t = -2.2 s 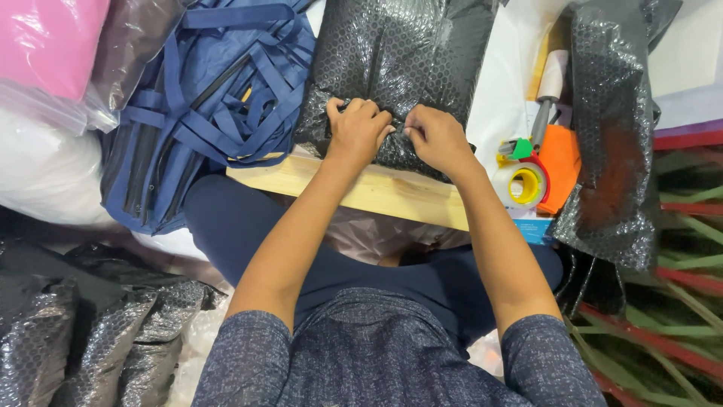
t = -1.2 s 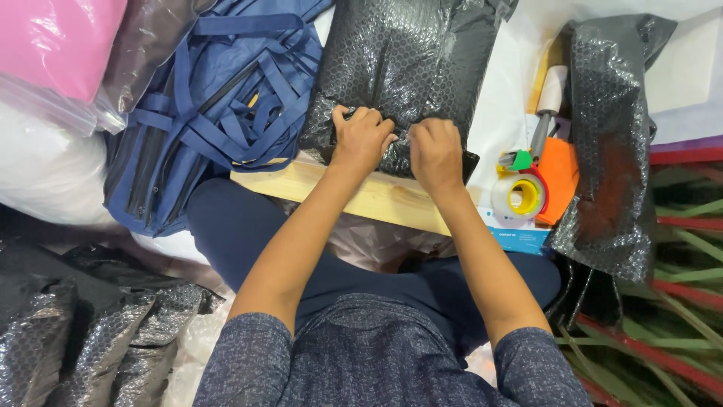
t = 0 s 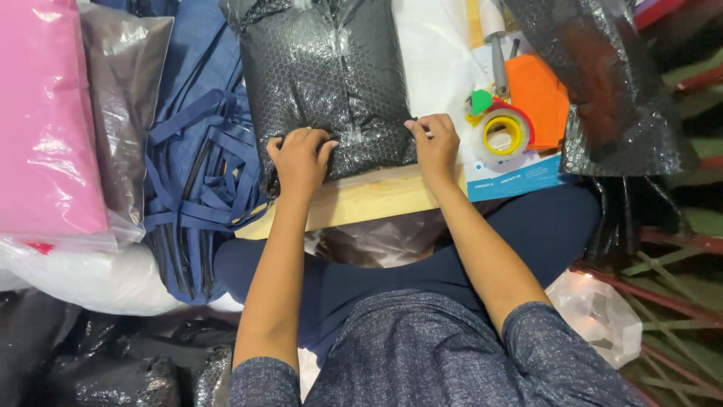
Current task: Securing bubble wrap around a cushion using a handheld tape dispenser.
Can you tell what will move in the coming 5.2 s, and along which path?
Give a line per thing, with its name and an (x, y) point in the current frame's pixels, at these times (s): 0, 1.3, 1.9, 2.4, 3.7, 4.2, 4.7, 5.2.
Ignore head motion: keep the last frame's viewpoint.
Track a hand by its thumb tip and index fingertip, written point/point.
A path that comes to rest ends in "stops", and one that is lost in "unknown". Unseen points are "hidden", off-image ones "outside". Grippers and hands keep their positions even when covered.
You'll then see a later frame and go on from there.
black bubble-wrapped cushion: (325, 79) (334, 98) (321, 109) stops
handheld tape dispenser: (499, 127) (499, 127) (501, 122) (386, 205) (348, 231) (356, 235) (355, 243) (355, 248)
left hand: (333, 143)/(328, 138) (399, 196)/(402, 168) (358, 207)/(361, 182) (381, 202)/(374, 169) (357, 229)/(341, 194) (357, 230)/(349, 200) (359, 220)/(364, 209) (359, 224)/(363, 219)
right hand: (408, 123)/(419, 129) (426, 187)/(419, 165) (509, 122)/(517, 102) (390, 207)/(397, 184) (359, 207)/(361, 207) (370, 194)/(377, 197) (371, 204)/(378, 207) (376, 207)/(380, 210)

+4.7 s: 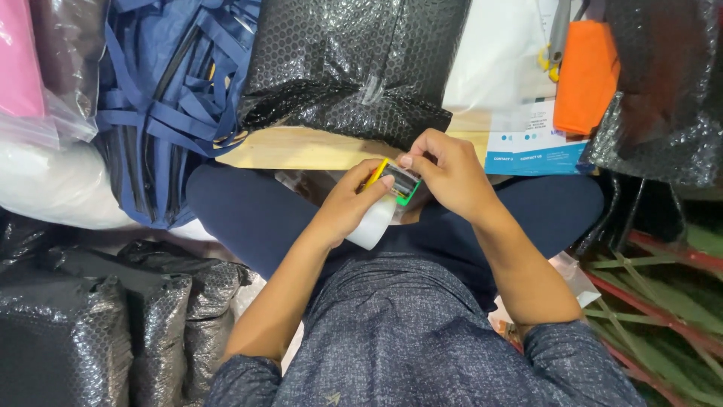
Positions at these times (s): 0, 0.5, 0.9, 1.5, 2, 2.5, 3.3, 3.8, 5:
handheld tape dispenser: (381, 201) (378, 207) (377, 207) (367, 205) (365, 206) (368, 199) stops
left hand: (397, 179)/(396, 165) (396, 183)/(393, 176) (394, 182)/(395, 177) (381, 185)/(382, 178) (382, 188)/(379, 177) (385, 181)/(382, 172) (389, 182)/(386, 172) (387, 192)/(386, 176) (380, 196)/(383, 177)
right hand: (407, 162)/(414, 166) (409, 166)/(413, 170) (411, 163)/(410, 165) (414, 158)/(401, 164) (393, 191)/(398, 171) (394, 169)/(398, 168) (399, 167)/(402, 169) (393, 171)/(394, 171) (394, 174)/(394, 178)

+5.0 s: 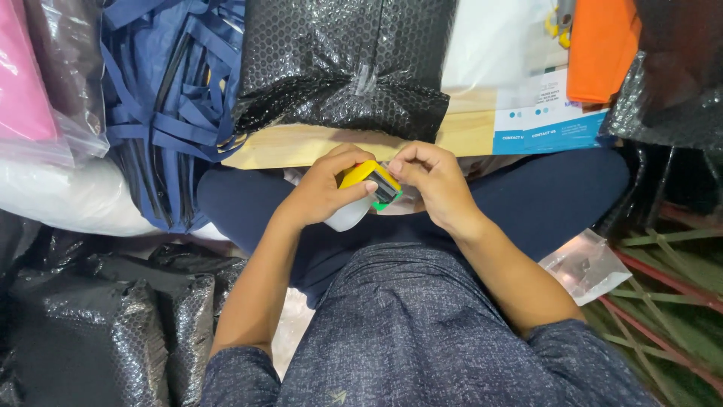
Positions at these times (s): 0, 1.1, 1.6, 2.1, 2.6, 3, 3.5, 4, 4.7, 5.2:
handheld tape dispenser: (361, 192) (483, 118) (561, 91) (546, 91) stops
clear tape strip: hidden hidden hidden (478, 163) (405, 201) (390, 195) (407, 184) (414, 184) (434, 112) (420, 116)
left hand: (373, 187)/(376, 167) (476, 83)/(488, 80) (434, 73)/(455, 46) (416, 176)/(408, 137) (407, 202)/(405, 196) (396, 199)/(386, 185) (370, 181)/(382, 168) (403, 184)/(407, 177) (417, 109)/(411, 79) (413, 115)/(404, 96)
right hand: (387, 163)/(389, 167) (459, 180)/(463, 180) (518, 136)/(526, 144) (471, 147)/(477, 152) (405, 212)/(398, 179) (418, 171)/(388, 203) (408, 181)/(406, 180) (419, 180)/(423, 178) (434, 111)/(468, 99) (420, 113)/(461, 101)

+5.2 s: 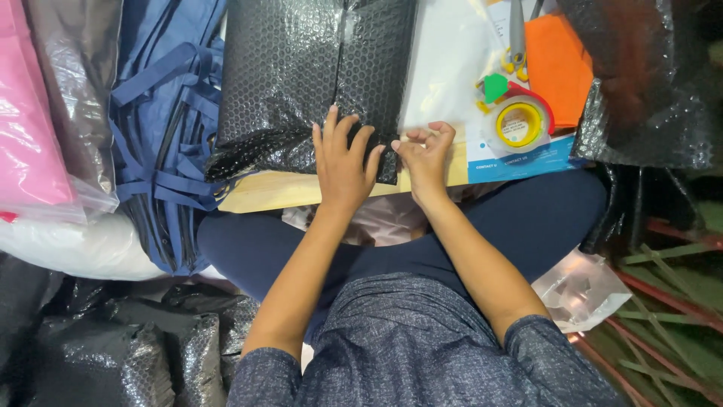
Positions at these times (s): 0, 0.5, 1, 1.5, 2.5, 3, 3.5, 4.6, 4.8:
black bubble-wrapped cushion: (316, 68) (300, 73) (292, 68) (288, 68) (284, 68) (278, 61) (273, 62) (320, 46) (315, 48)
clear tape strip: (395, 144) (367, 156) (365, 151) (343, 148) (338, 146) (338, 140) (334, 135) hidden hidden
left hand: (382, 144)/(372, 128) (356, 162)/(302, 175) (336, 150)/(275, 161) (332, 146)/(274, 160) (328, 146)/(271, 161) (329, 142)/(273, 159) (322, 138)/(279, 157) (272, 165)/(242, 138) (285, 159)/(265, 139)
right hand: (395, 141)/(431, 126) (366, 154)/(409, 127) (376, 141)/(389, 133) (351, 146)/(356, 136) (341, 143)/(348, 134) (347, 133)/(361, 117) (352, 159)/(338, 139) (434, 89)/(454, 81) (391, 131)/(409, 106)

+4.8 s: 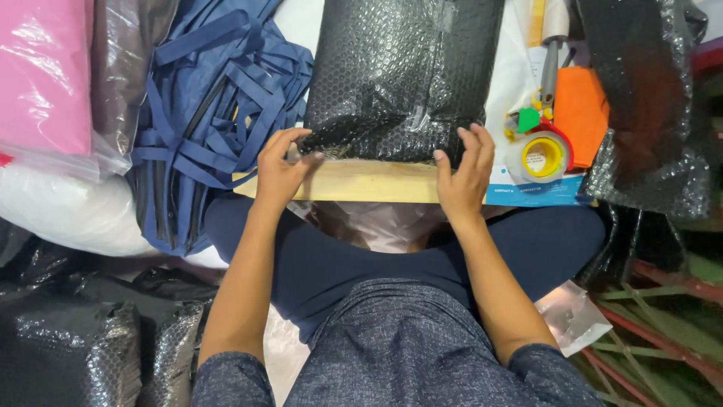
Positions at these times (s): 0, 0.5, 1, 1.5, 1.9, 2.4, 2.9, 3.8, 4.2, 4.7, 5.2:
black bubble-wrapped cushion: (404, 57) (401, 64) (405, 60) (406, 77) stops
handheld tape dispenser: (537, 149) (537, 149) (530, 153) (531, 150) (413, 202) (396, 217) (397, 222) (390, 227) (389, 226) (392, 225) (394, 224)
left hand: (324, 155)/(312, 131) (325, 139)/(310, 141) (340, 142)/(320, 133) (340, 157)/(318, 129) (416, 189)/(413, 161) (407, 205)/(398, 178) (409, 202)/(400, 178) (408, 209)/(405, 191) (407, 212)/(402, 194) stops
right hand: (437, 149)/(460, 129) (461, 156)/(478, 138) (539, 153)/(543, 126) (549, 153)/(556, 132) (409, 203)/(424, 171) (404, 201)/(412, 182) (414, 193)/(420, 196) stops

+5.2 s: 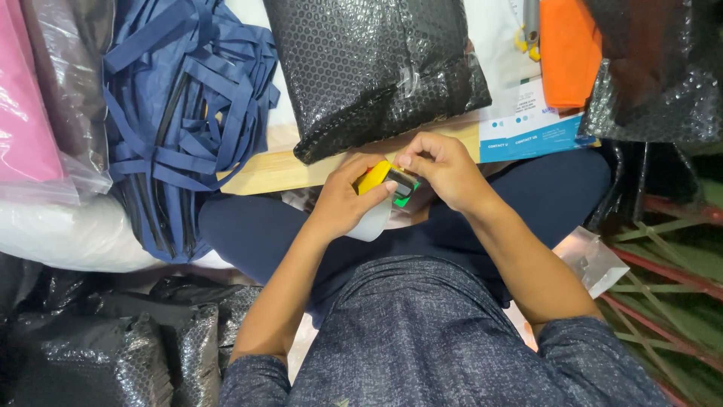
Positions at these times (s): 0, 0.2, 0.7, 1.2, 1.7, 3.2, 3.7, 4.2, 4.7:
black bubble-wrapped cushion: (373, 47) (373, 47) (373, 47) (373, 47) (373, 47) (373, 47) (373, 47) (373, 47) (361, 20)
handheld tape dispenser: (380, 198) (379, 196) (409, 214) (422, 153) (548, 96) (506, 84) stops
clear tape strip: hidden hidden (411, 179) hidden hidden (363, 193) (357, 204) (394, 171) (365, 87)
left hand: (397, 186)/(387, 161) (396, 189)/(388, 164) (415, 236)/(415, 194) (396, 132)/(402, 116) (350, 144)/(342, 125) (364, 192)/(366, 191) (358, 210)/(351, 195) (325, 164)/(310, 142) (310, 123)/(314, 128)
right hand: (399, 162)/(401, 166) (397, 164)/(399, 166) (414, 160)/(413, 165) (424, 208)/(427, 210) (506, 139)/(517, 147) (382, 207)/(361, 175) (377, 193)/(372, 206) (390, 159)/(390, 161) (366, 109)/(373, 85)

